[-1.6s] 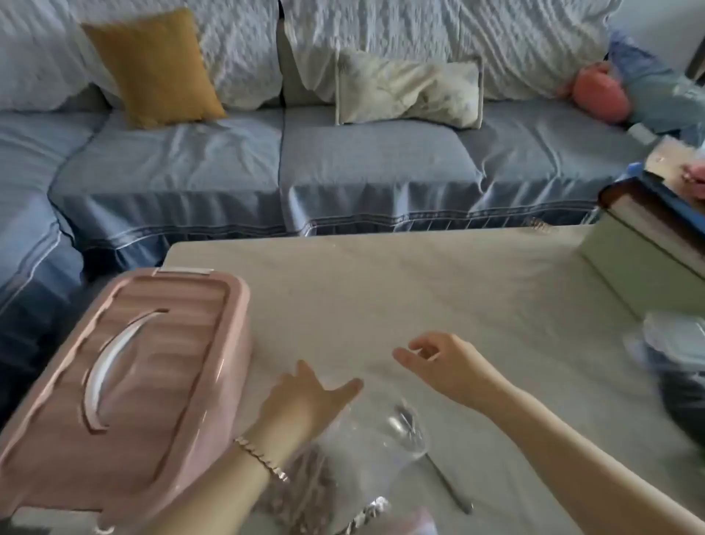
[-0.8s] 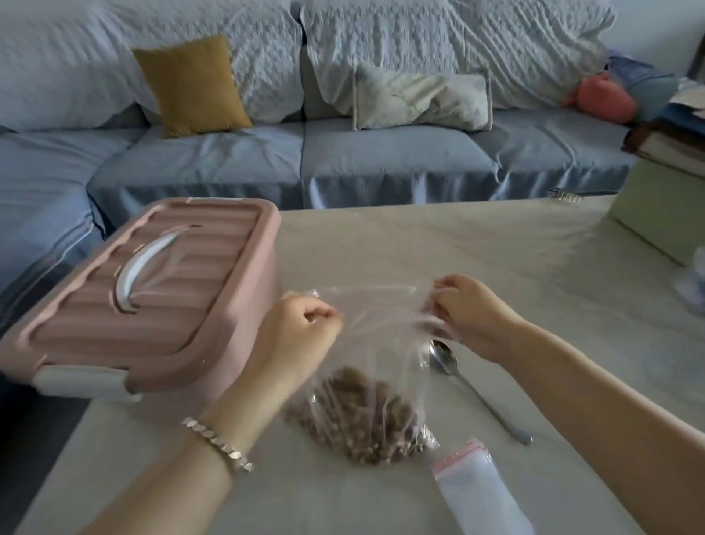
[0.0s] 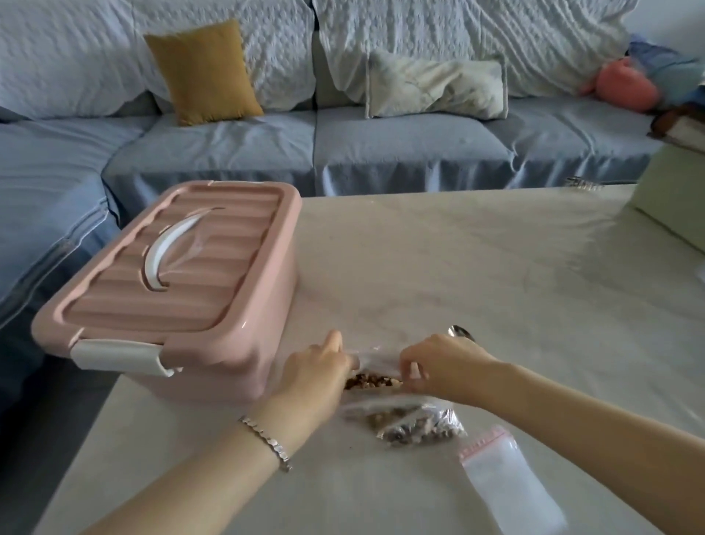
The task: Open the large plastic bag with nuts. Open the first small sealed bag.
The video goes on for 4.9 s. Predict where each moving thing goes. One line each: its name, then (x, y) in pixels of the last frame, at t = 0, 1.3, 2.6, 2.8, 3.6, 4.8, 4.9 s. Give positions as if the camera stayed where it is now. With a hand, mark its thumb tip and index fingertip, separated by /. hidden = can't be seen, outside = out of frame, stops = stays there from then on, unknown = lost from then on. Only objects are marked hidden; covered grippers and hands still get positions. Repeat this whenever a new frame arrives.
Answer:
large clear plastic bag of nuts: (394, 403) (436, 371) (451, 362) stops
small clear zip bag: hidden hidden (518, 393) (510, 350) (410, 360) (428, 369) (422, 369)
left hand: (332, 365)/(361, 355) (375, 350)/(379, 346) (457, 402)/(477, 401) (501, 370)/(478, 348) (430, 347)/(410, 375) (418, 375)/(423, 401) (412, 371)/(408, 403)
right hand: (395, 378)/(393, 364) (466, 361)/(457, 342) (531, 405)/(533, 391) (522, 374)/(526, 356) (413, 364)/(417, 392) (425, 355)/(437, 389) (425, 359)/(437, 385)

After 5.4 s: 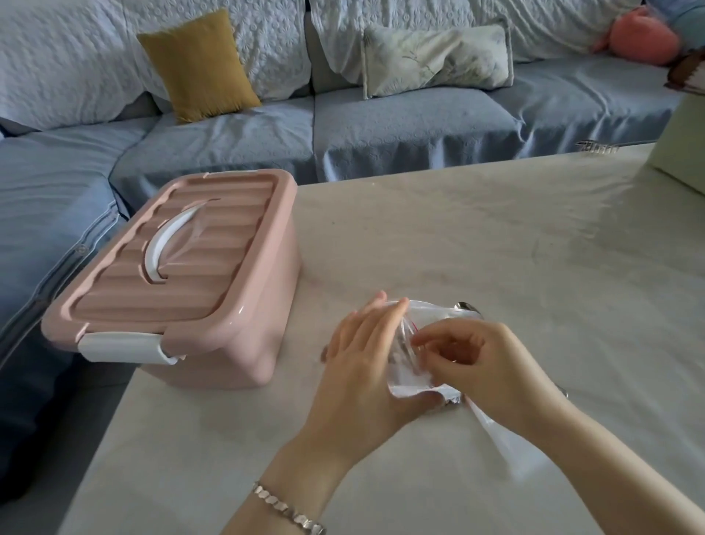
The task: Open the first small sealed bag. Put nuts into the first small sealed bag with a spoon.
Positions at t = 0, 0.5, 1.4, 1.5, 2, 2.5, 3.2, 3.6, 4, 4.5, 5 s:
metal spoon: (468, 309) (468, 309) (468, 309) (468, 309) (468, 309) (468, 309) (506, 341) (497, 324) (442, 344) (403, 365) (410, 364)
small clear zip bag: (405, 353) (419, 368) (414, 387) (412, 381) (435, 371) (429, 366) (376, 363) (391, 385) (378, 389) (372, 388) (355, 394)
left hand: (459, 397)/(420, 294) (433, 370)/(422, 318) (444, 400)/(432, 345) (443, 390)/(432, 340) (442, 381)/(436, 327) (467, 380)/(441, 337) (428, 363)/(376, 333) (435, 389)/(397, 352) (422, 404)/(393, 368) (408, 410)/(385, 375) (390, 409)/(370, 382)
right hand: (419, 353)/(408, 354) (430, 353)/(414, 369) (419, 397)/(394, 358) (421, 396)/(396, 361) (468, 369)/(424, 367) (467, 350)/(451, 340) (537, 365)/(542, 373) (537, 327)/(522, 336) (469, 333)/(464, 349) (431, 365)/(417, 379) (428, 357)/(429, 380)

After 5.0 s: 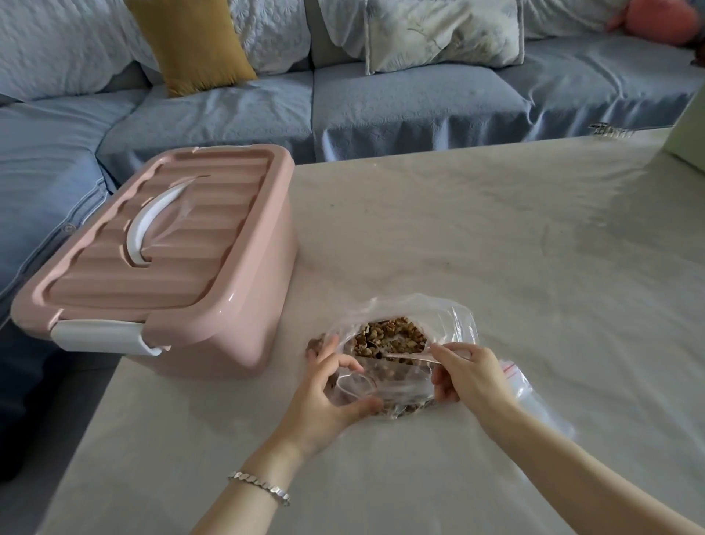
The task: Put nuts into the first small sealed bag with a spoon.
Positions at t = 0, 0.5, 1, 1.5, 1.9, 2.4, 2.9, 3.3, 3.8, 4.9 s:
metal spoon: (413, 356) (439, 341) (489, 306) (475, 309) (430, 306) (448, 328) (425, 355) (448, 348) (503, 287) (497, 280)
small clear zip bag: (355, 388) (341, 370) (375, 337) (401, 340) (383, 339) (343, 369) (363, 387) (348, 366) (381, 335) (384, 329)
left hand: (392, 406)/(370, 376) (384, 388)/(357, 352) (415, 357)/(385, 307) (443, 361)/(411, 308) (415, 337)/(388, 305) (366, 365)/(343, 349) (394, 400)/(377, 377) (372, 376)/(356, 350) (401, 335)/(383, 312) (407, 330)/(388, 311)
right hand: (431, 349)/(432, 374) (472, 331)/(461, 341) (530, 283)/(521, 298) (498, 280)/(490, 301) (440, 279)/(440, 314) (467, 316)/(458, 330) (445, 346)/(433, 353) (473, 336)/(461, 344) (549, 262)/(532, 280) (516, 242)/(511, 278)

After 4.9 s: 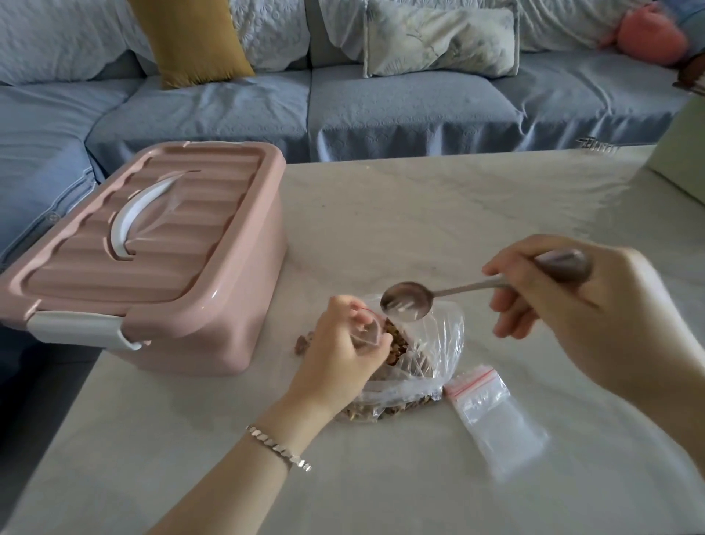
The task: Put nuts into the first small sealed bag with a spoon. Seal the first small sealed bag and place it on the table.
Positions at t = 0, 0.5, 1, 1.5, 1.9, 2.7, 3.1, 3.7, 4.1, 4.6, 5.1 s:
metal spoon: (474, 287) (425, 340) (425, 349) (483, 293) (476, 289) (443, 307) (471, 321) (432, 366) (437, 366) (444, 367) (448, 367)
small clear zip bag: (367, 331) (324, 360) (331, 367) (369, 338) (394, 338) (385, 336) (351, 327) (378, 340) (412, 343) (496, 303) (511, 308)
left hand: (390, 333)/(371, 313) (348, 357)/(324, 339) (355, 372)/(336, 346) (386, 342)/(369, 318) (416, 340)/(394, 309) (409, 339)/(390, 320) (381, 330)/(356, 310) (406, 344)/(374, 318) (433, 359)/(411, 325) (418, 369)/(426, 363) (418, 367)/(431, 366)
right hand: (493, 250)/(487, 285) (447, 324)/(438, 339) (447, 334)/(436, 346) (520, 267)/(507, 286) (497, 251)/(487, 274) (462, 276)/(450, 306) (508, 305)/(493, 320) (454, 351)/(457, 334) (414, 343)/(414, 352) (514, 293)/(519, 295) (541, 305)/(543, 295)

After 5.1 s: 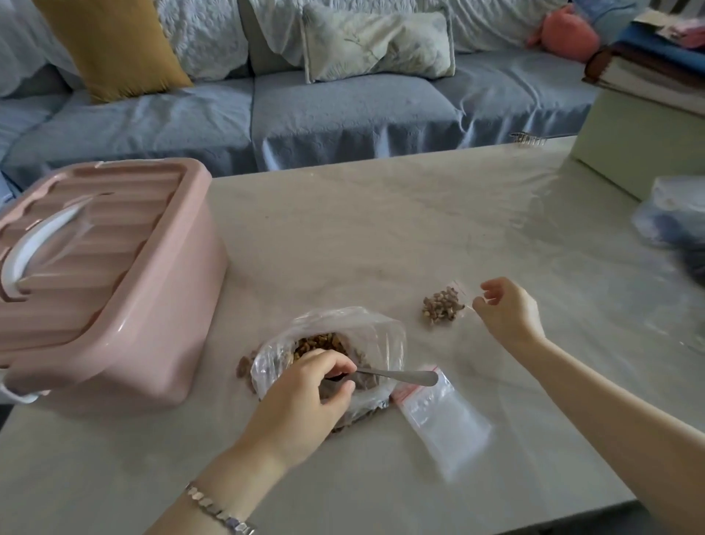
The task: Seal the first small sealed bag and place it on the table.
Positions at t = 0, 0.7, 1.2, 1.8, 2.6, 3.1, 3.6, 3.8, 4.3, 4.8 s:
small clear zip bag: hidden (461, 359) (357, 330) (293, 322) (330, 381) (320, 391) (303, 390) (309, 403) (316, 388) (318, 396)
left hand: (354, 378)/(364, 376) (349, 372)/(358, 366) (354, 342)/(358, 361) (316, 323)/(296, 343) (323, 351)/(332, 382) (310, 369)/(288, 394) (358, 412)/(327, 325) (363, 411)/(328, 335) (349, 396)/(327, 330) (355, 420)/(326, 340)
right hand: (478, 299)/(480, 288) (471, 364)/(483, 365) (368, 335)/(368, 338) (316, 338)/(310, 354) (320, 375)/(331, 390) (347, 367)/(349, 374) (299, 385)/(287, 379) (293, 395)/(307, 413) (328, 372)/(323, 392) (318, 379)/(310, 400)

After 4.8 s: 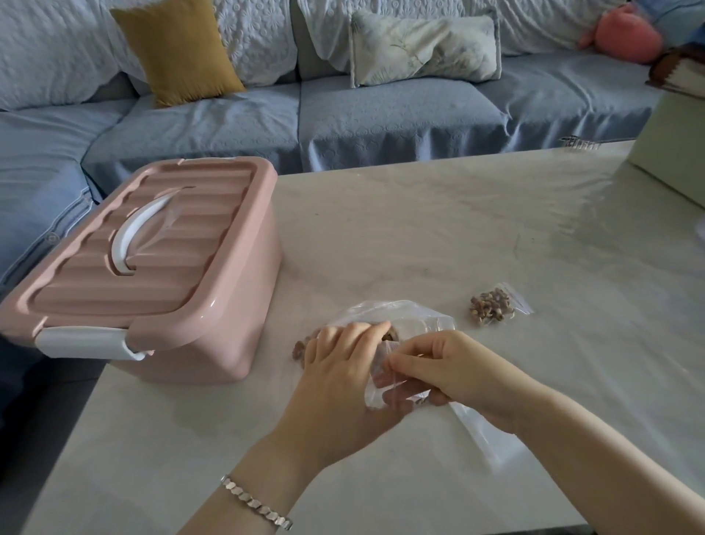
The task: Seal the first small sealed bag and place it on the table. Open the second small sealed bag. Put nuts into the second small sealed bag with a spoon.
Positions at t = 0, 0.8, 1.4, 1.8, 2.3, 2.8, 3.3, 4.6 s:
metal spoon: hidden hidden (418, 352) (418, 328) (403, 371) (431, 360) (461, 316) (417, 294)
small clear zip bag: (383, 375) (375, 364) (327, 380) (330, 378) (334, 383) (309, 361) (354, 343) (366, 344)
left hand: (417, 400)/(389, 326) (408, 377)/(383, 332) (364, 394)/(340, 362) (365, 397)/(353, 362) (373, 404)/(356, 369) (347, 383)/(322, 341) (393, 364)/(367, 322) (402, 356)/(369, 326)
right hand: (385, 359)/(378, 377) (400, 358)/(387, 343) (450, 347)/(452, 370) (445, 335)/(429, 333) (432, 369)/(418, 372) (470, 359)/(456, 364) (506, 301)/(494, 312) (433, 262)/(433, 280)

